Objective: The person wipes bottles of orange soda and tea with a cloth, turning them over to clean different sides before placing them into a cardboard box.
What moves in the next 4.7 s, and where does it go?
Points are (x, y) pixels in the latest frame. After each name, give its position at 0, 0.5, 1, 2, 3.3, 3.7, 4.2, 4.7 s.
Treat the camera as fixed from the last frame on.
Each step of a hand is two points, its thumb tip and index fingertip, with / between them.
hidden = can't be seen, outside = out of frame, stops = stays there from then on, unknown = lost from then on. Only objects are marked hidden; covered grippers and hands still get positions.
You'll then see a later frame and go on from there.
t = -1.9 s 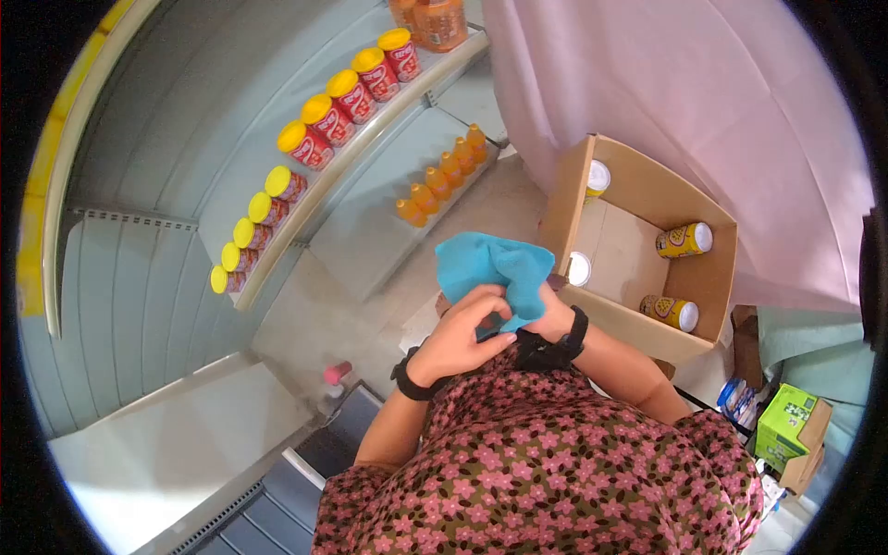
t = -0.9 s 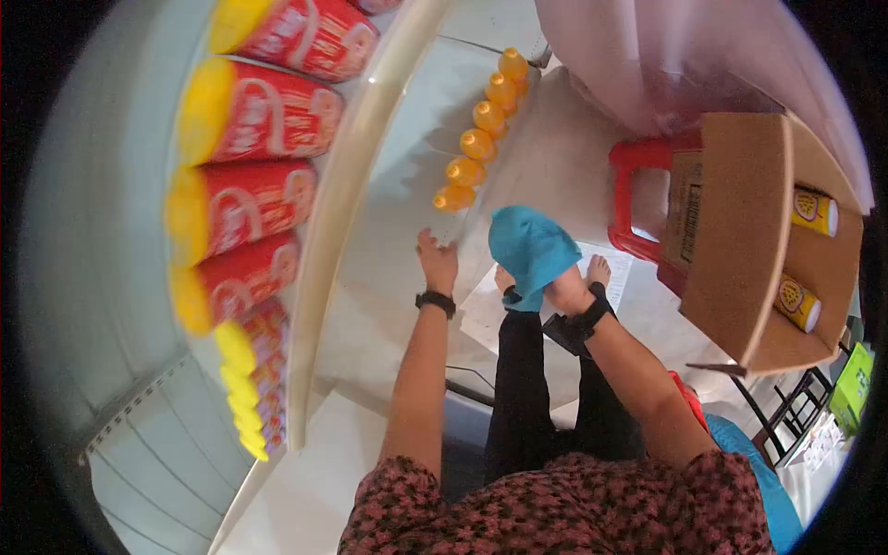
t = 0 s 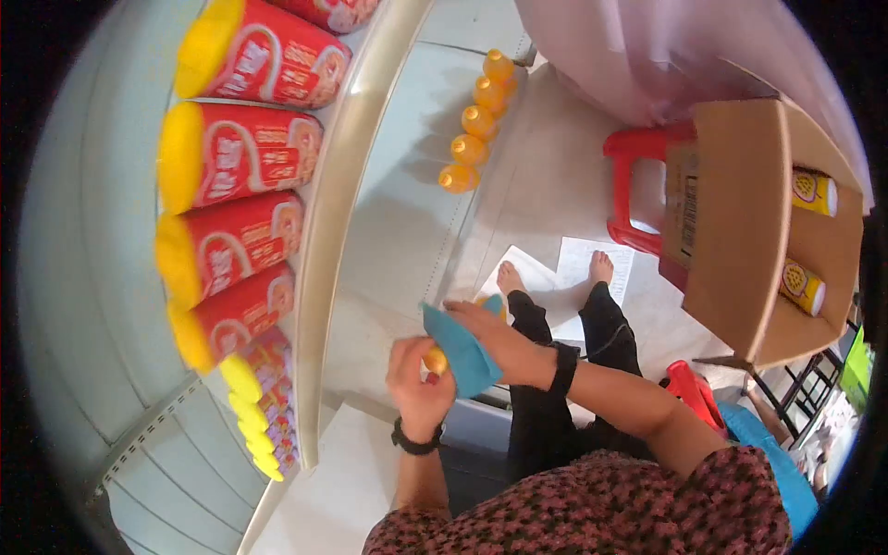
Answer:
blue cleaning cloth: (462, 347) outside hidden outside outside hidden outside (690, 527)
orange soda bottle: (447, 350) (593, 538) outside outside (673, 543) (714, 522) outside outside
left hand: (446, 359)/(432, 340) (530, 533)/(501, 507) (693, 534)/(688, 488) outside/(646, 523) outside/(672, 508) outside/(703, 489) outside outside
right hand: (456, 366)/(441, 323) outside unknown

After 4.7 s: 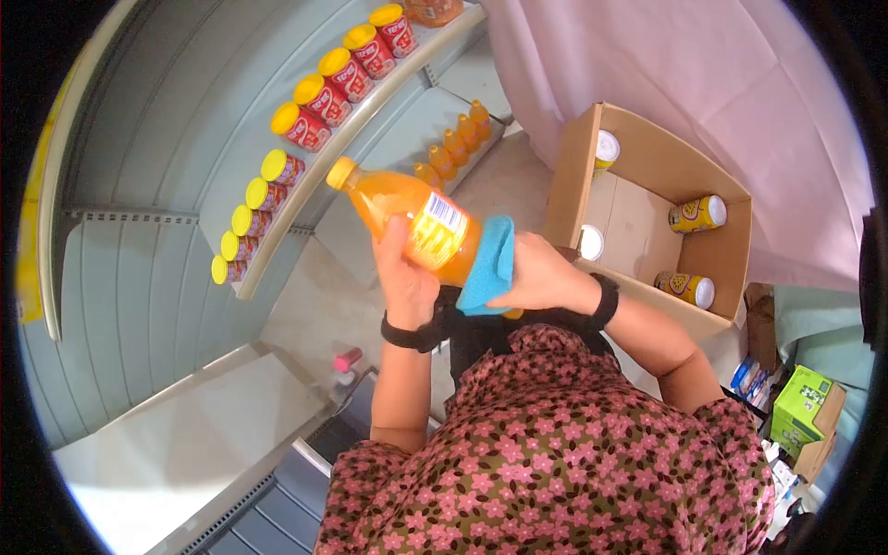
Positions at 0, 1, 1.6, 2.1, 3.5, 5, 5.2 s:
blue cleaning cloth: (490, 264) (549, 213) (524, 225) (550, 219) (614, 222) (645, 167) (655, 179)
orange soda bottle: (427, 233) (420, 243) (412, 229) (421, 215) (540, 177) (630, 176) (629, 157)
left hand: (382, 222)/(402, 187) (319, 251)/(354, 203) (331, 240)/(369, 179) (332, 196)/(360, 173) (562, 195)/(551, 115) (598, 169)/(599, 164) (548, 170)/(553, 166)
right hand: (485, 295)/(482, 252) (536, 245)/(526, 208) (516, 207)/(486, 208) (517, 238)/(525, 184) (596, 239)/(594, 220) (649, 175)/(654, 166) (668, 174)/(666, 172)

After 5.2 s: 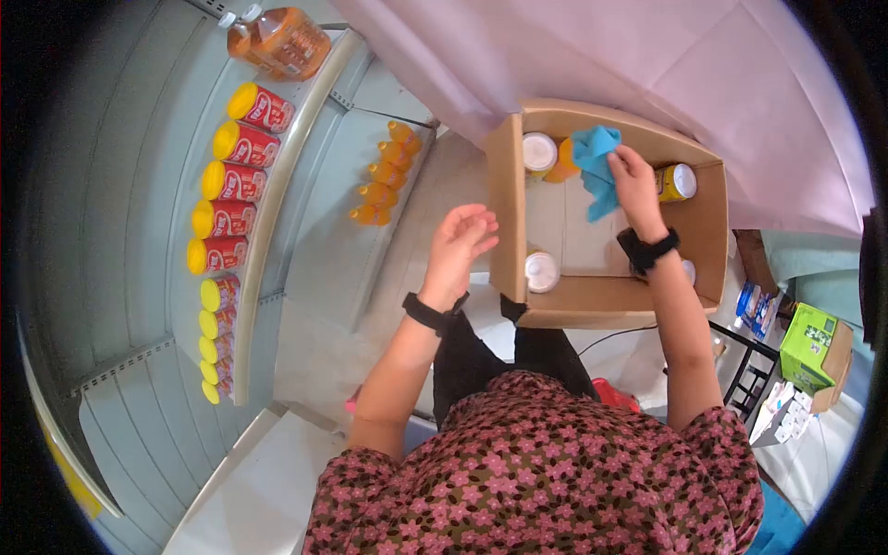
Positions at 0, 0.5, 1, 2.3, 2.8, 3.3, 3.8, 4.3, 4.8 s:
blue cleaning cloth: (597, 166) (400, 287) (382, 233) (353, 353) (428, 354) (435, 338) (477, 336) (446, 348) (426, 348)
orange soda bottle: (369, 215) (369, 215) (369, 215) (375, 365) (428, 355) (434, 327) (423, 334) (445, 315) (377, 315)
left hand: (484, 221)/(487, 210) (395, 289)/(398, 277) (368, 222)/(353, 214) (406, 384)/(375, 344) (460, 349)/(398, 323) (479, 356)/(435, 321) (434, 383)/(408, 328) (435, 354)/(437, 316) (364, 359)/(387, 310)
right hand: (610, 158)/(606, 153) (419, 285)/(412, 279) (390, 234)/(385, 234) (341, 358)/(333, 335) (414, 354)/(404, 320) (429, 369)/(413, 292) (467, 376)/(444, 350) (443, 367)/(411, 313) (447, 363)/(443, 308)

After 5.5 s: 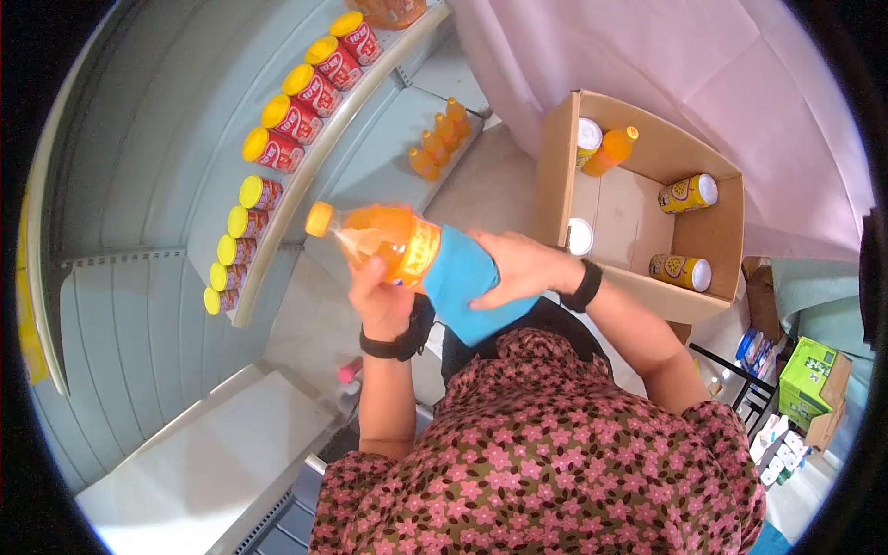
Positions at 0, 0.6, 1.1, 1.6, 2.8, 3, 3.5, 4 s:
blue cleaning cloth: (468, 284) (549, 209) (509, 223) (535, 210) (503, 287) (518, 297) (558, 270) (741, 183)
orange soda bottle: (413, 253) (421, 241) (398, 280) (405, 273) (392, 298) (394, 301) (463, 273) (650, 182)
left hand: (371, 257)/(381, 207) (324, 273)/(340, 217) (368, 340)/(326, 240) (321, 355)/(292, 246) (321, 354)/(318, 245) (295, 366)/(298, 254) (439, 346)/(422, 215) (674, 222)/(675, 161)
right hand: (476, 293)/(464, 236) (538, 225)/(496, 221) (498, 238)/(484, 214) (558, 236)/(490, 225) (482, 251)/(457, 262) (487, 257)/(453, 312) (559, 239)/(522, 254) (722, 205)/(722, 171)

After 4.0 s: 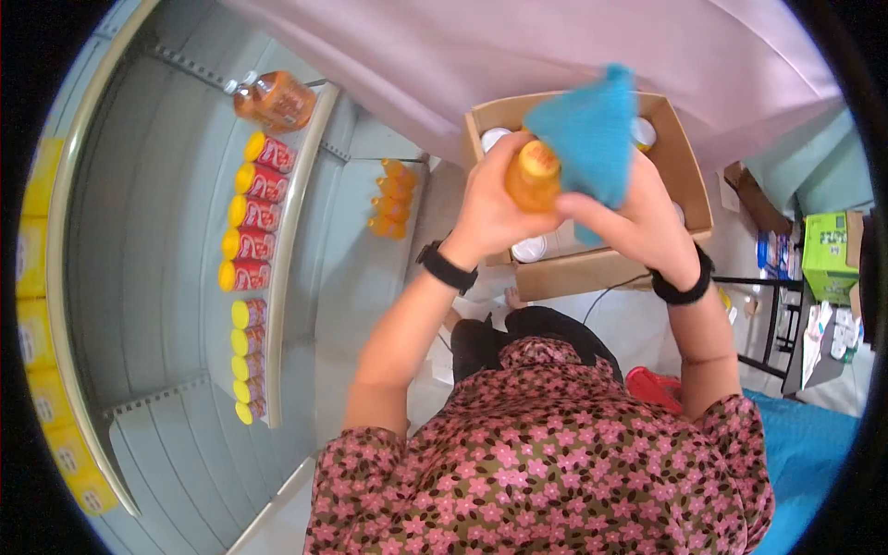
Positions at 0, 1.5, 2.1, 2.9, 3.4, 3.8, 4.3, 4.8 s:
blue cleaning cloth: (591, 139) (555, 126) (502, 179) (384, 259) (396, 220) (374, 211) (343, 283) (361, 281)
orange soda bottle: (534, 178) (553, 143) (561, 134) stops
orange soda bottle: (387, 226) (387, 226) (387, 226) (387, 226) (387, 226) (393, 216) (381, 272) (385, 326)
left hand: (564, 209)/(541, 148) (549, 179)/(547, 176) (483, 191)/(485, 179) (373, 254)/(376, 253) (383, 238)/(371, 234) (377, 228)/(371, 221) (346, 285)/(341, 281) (326, 318)/(309, 299)
right hand: (575, 179)/(566, 140) (573, 126)/(559, 113) (505, 153)/(490, 164) (388, 255)/(384, 248) (407, 221)/(403, 219) (377, 221)/(374, 219) (354, 280)/(345, 262) (358, 292)/(354, 280)

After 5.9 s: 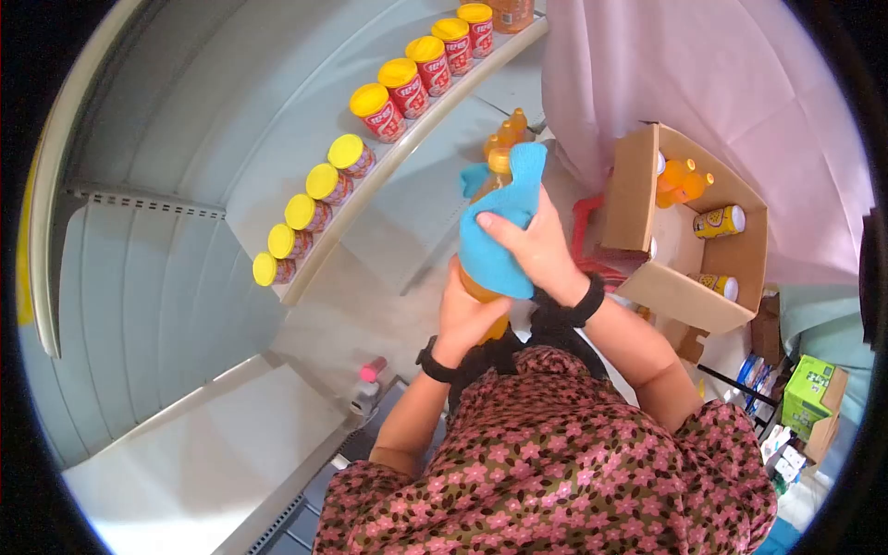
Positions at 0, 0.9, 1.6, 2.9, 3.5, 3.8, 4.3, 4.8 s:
blue cleaning cloth: (499, 233) (650, 207) (705, 266) (683, 251) (671, 270) (710, 297) (726, 236) (722, 259)
orange soda bottle: (488, 257) (590, 269) (681, 216) (642, 194) (659, 237) (680, 266) (663, 243) (658, 256)
left hand: (516, 294)/(487, 250) (596, 310)/(577, 251) (681, 263)/(667, 222) (655, 229)/(645, 203) (670, 210)/(643, 183) (672, 241)/(663, 191) (622, 235)/(615, 196) (618, 248)/(617, 221)
right hand: (480, 220)/(489, 178) (657, 179)/(639, 153) (696, 278)/(721, 209) (674, 280)/(701, 208) (674, 291)/(676, 225) (712, 297)/(667, 291) (739, 234)/(698, 248) (730, 256)/(697, 237)

